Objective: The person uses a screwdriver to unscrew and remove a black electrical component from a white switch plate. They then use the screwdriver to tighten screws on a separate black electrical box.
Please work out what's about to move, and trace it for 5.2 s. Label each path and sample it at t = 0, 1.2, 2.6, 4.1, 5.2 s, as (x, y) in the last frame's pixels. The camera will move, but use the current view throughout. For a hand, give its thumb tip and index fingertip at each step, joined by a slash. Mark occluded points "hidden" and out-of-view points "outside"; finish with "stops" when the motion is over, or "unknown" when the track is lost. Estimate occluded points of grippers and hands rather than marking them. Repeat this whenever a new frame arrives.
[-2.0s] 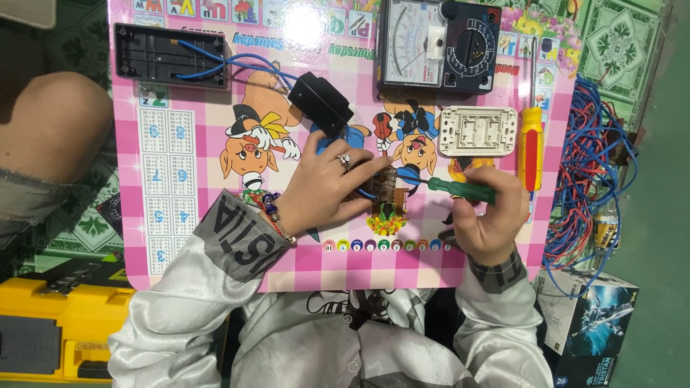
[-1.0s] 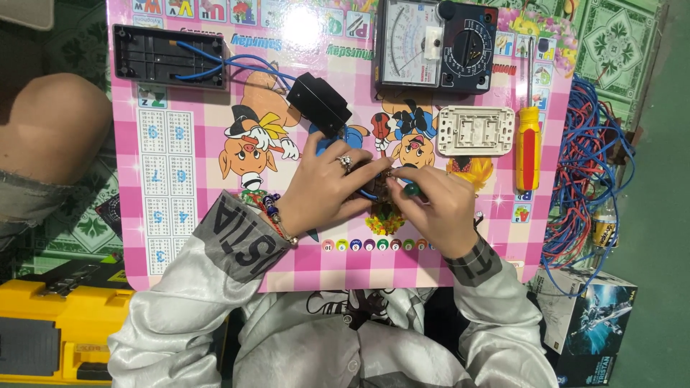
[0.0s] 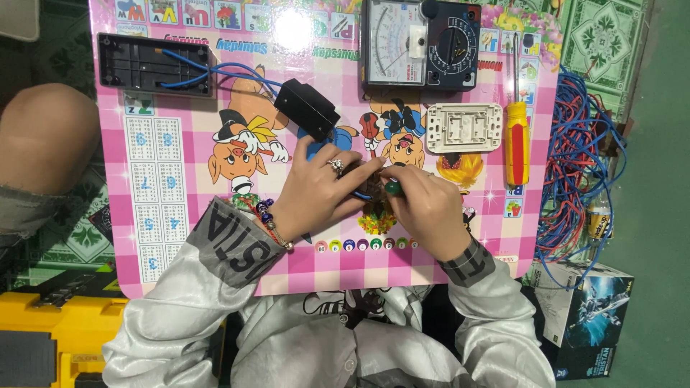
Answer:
green-handled screwdriver: (392, 188) (443, 187) (434, 177) (480, 185) (442, 180)
right hand: (385, 182)/(385, 175) (447, 183)/(454, 179) (439, 175)/(456, 169) (472, 179)/(456, 149) (457, 169)/(464, 169)

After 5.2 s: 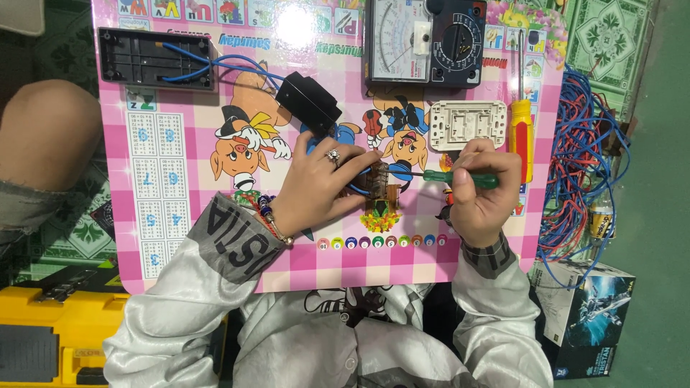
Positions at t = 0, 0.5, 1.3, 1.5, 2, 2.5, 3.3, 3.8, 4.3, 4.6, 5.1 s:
green-handled screwdriver: (445, 178) (444, 168) (442, 189) (438, 189) (438, 189) (437, 184) (438, 182) (437, 190) (410, 187) (399, 185) (395, 184)
right hand: (462, 167)/(468, 167) (447, 164)/(473, 158) (443, 185)/(459, 188) (436, 189)/(453, 190) (437, 188)/(454, 189) (437, 184)/(452, 185) (442, 186)/(456, 181) (434, 190)/(460, 186) (391, 181)/(392, 169) (383, 175)/(385, 169) (383, 171)/(383, 166)

